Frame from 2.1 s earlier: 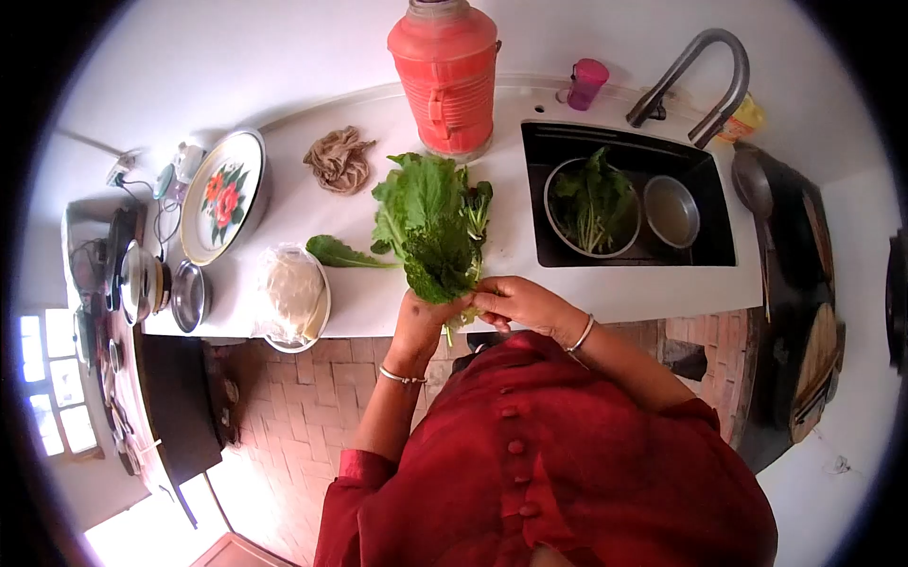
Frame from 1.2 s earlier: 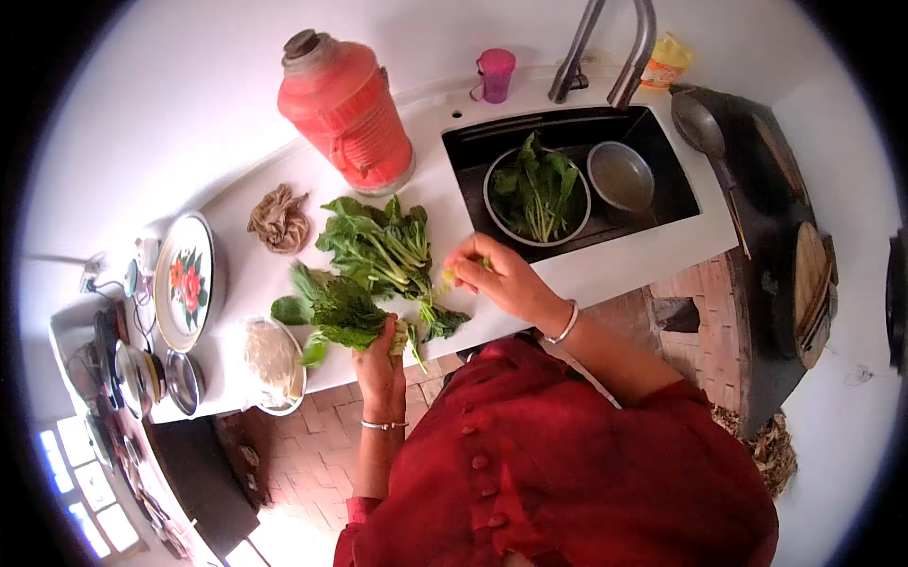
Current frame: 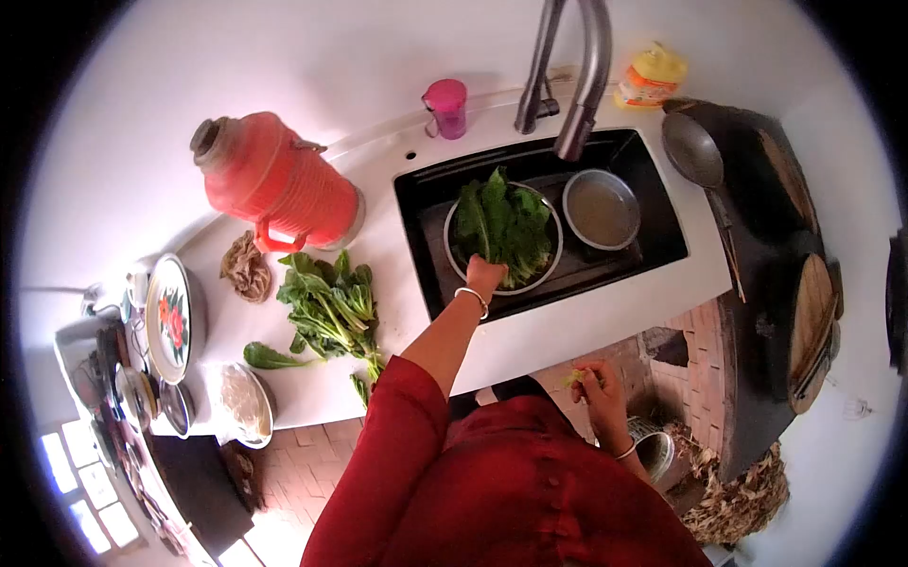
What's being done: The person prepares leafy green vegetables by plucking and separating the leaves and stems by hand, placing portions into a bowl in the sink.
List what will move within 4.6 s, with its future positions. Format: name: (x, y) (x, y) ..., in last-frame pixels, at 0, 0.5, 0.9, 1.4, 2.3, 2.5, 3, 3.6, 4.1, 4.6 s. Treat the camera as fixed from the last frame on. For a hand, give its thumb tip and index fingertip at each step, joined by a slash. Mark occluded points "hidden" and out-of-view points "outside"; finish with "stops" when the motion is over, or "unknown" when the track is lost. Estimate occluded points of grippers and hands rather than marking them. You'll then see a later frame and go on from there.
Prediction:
pale green stem stub: (576, 377) (502, 361) (427, 372) hidden hidden hidden hidden hidden hidden hidden
bundle of dark leafy greens: (360, 388) (360, 388) (361, 388) (327, 405) (329, 383) (334, 378) (307, 389) (293, 390) (298, 391) (306, 389)
small dark leafy stalk: (380, 376) (380, 376) (380, 376) (374, 383) (355, 365) (363, 354) (343, 359) (318, 380) (333, 377) (341, 378)
left hand: (505, 268)/(478, 260) (419, 371)/(416, 362) (370, 404)/(355, 399) (336, 413)/(337, 411) (344, 382)/(346, 387) (350, 375)/(355, 388) (313, 385)/(319, 381) (309, 400)/(317, 398) (311, 391)/(319, 388) (324, 393)/(330, 398)
right hand: (586, 373)/(578, 372) (510, 350)/(506, 352) (420, 377)/(415, 375) (374, 369)/(361, 370) (357, 381)/(368, 377) (361, 373)/(363, 369) (341, 363)/(335, 363) (324, 395)/(324, 383) (332, 371)/(325, 362) (340, 383)/(332, 362)

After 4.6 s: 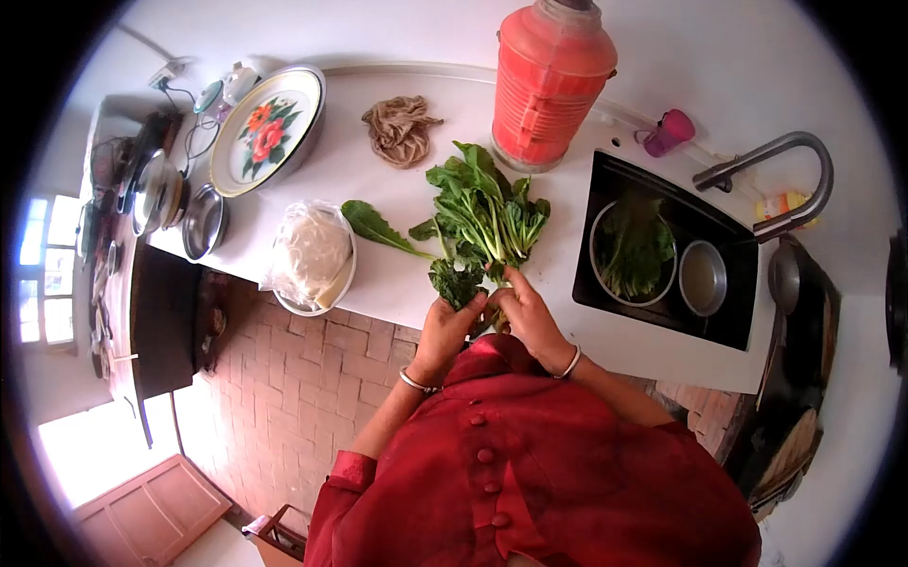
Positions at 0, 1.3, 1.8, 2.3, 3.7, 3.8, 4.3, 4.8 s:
bundle of dark leafy greens: (455, 282) (469, 284) (413, 270) (433, 266) (446, 283) (439, 285) (456, 282) (445, 273)
long-stemmed leafy green plant: (470, 227) (470, 227) (472, 223) (480, 233) (477, 255) (483, 253) (479, 260) (499, 260)
left hand: (481, 296)/(483, 305) (486, 307)/(489, 303) (433, 279)/(439, 276) (455, 271)/(457, 273) (476, 298)/(477, 297) (464, 291)/(466, 291) (486, 299)/(489, 296) (463, 285)/(470, 284)
right hand: (497, 296)/(496, 270) (506, 274)/(496, 267) (489, 248)/(505, 239) (510, 256)/(500, 263) (482, 299)/(484, 301) (506, 281)/(502, 284) (483, 307)/(481, 283) (524, 283)/(514, 269)

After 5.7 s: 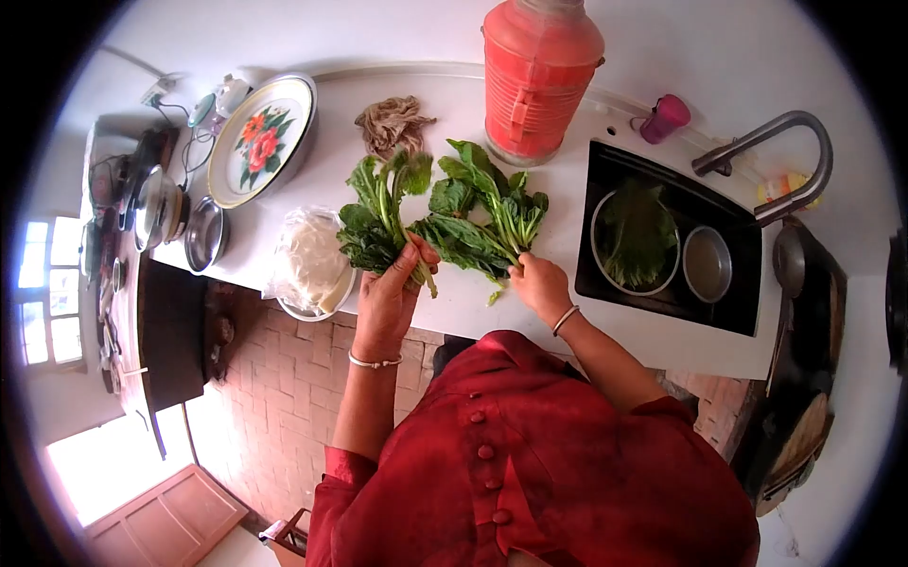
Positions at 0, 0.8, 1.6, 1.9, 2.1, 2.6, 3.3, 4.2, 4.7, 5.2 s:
bundle of dark leafy greens: (383, 224) (412, 256) (378, 263) (387, 264) (397, 263) (371, 273) (384, 260) (399, 255) (422, 255) (430, 256)
long-stemmed leafy green plant: (471, 245) (486, 255) (449, 248) (442, 238) hidden hidden hidden hidden hidden hidden
left hand: (414, 249)/(422, 240) (441, 272)/(442, 265) (408, 286)/(407, 278) (423, 290)/(427, 284) (429, 294)/(427, 293) (405, 298)/(410, 298) (403, 286)/(407, 292) (423, 281)/(428, 284) (464, 284)/(461, 281) (471, 282)/(470, 281)
right hand: (511, 271)/(523, 263) (503, 296)/(506, 294) (474, 273)/(476, 265) (449, 275)/(455, 270) (437, 284)/(427, 280) (430, 261)/(426, 252) (470, 232)/(459, 226) (505, 243)/(497, 221) (484, 286)/(479, 287) (486, 288)/(487, 291)

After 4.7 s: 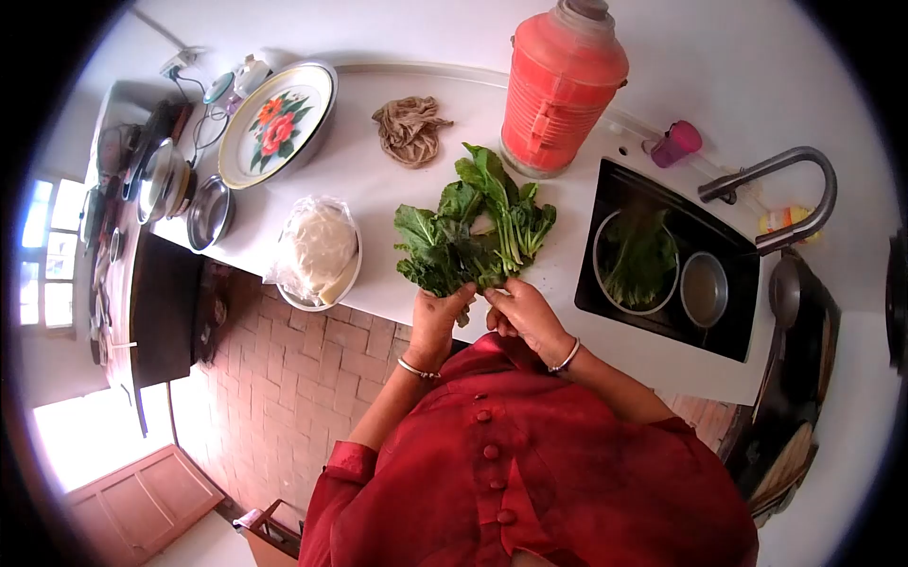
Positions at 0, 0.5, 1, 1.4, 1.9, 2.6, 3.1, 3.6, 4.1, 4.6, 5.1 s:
bundle of dark leafy greens: (431, 255) (440, 256) (439, 260) (440, 261) (468, 261) (374, 378) (324, 482) (333, 507) (322, 517) (320, 508) (322, 481)
dark leafy green plant: (480, 262) (485, 261) (496, 256) (516, 248) (514, 271) (445, 354) (368, 436) (350, 497) (342, 501) (333, 480) (340, 482)
left hand: (470, 287)/(468, 284) (477, 286)/(476, 285) (475, 288)/(477, 286) (455, 283)/(463, 283) (497, 305)/(492, 299) (432, 400)/(420, 395) (353, 484)/(352, 480) (363, 522)/(355, 508) (355, 524)/(341, 514) (340, 508)/(341, 502) (356, 500)/(351, 486)
right hand: (489, 291)/(484, 292) (491, 293)/(492, 296) (497, 284)/(497, 292) (526, 271)/(507, 277) (506, 309)/(511, 315) (442, 397)/(439, 391) (378, 459)/(376, 462) (375, 519)/(384, 514) (369, 518)/(370, 511) (350, 496)/(353, 495) (370, 496)/(381, 494)

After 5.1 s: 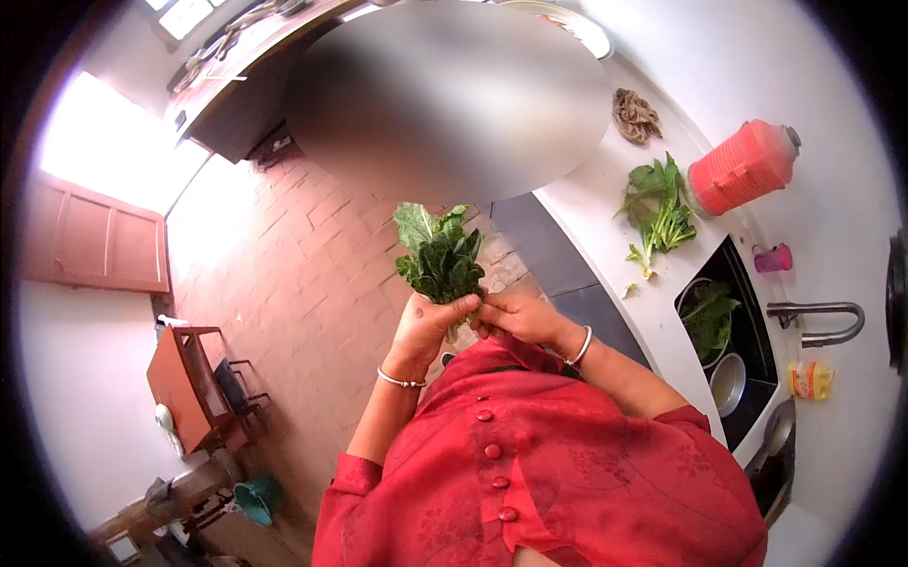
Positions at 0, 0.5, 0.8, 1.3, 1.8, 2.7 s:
bundle of dark leafy greens: (440, 258) (449, 243) (465, 249) (446, 220) (417, 262) (374, 283)
left hand: (473, 298)/(473, 283) (491, 271)/(485, 261) (493, 267)/(491, 262) (493, 263)/(480, 247) (448, 282)/(434, 270) (405, 292)/(396, 284)
right hand: (479, 309)/(475, 323) (499, 288)/(497, 300) (510, 280)/(507, 292) (605, 265)/(597, 262) (624, 288)/(635, 288) (633, 263)/(639, 247)

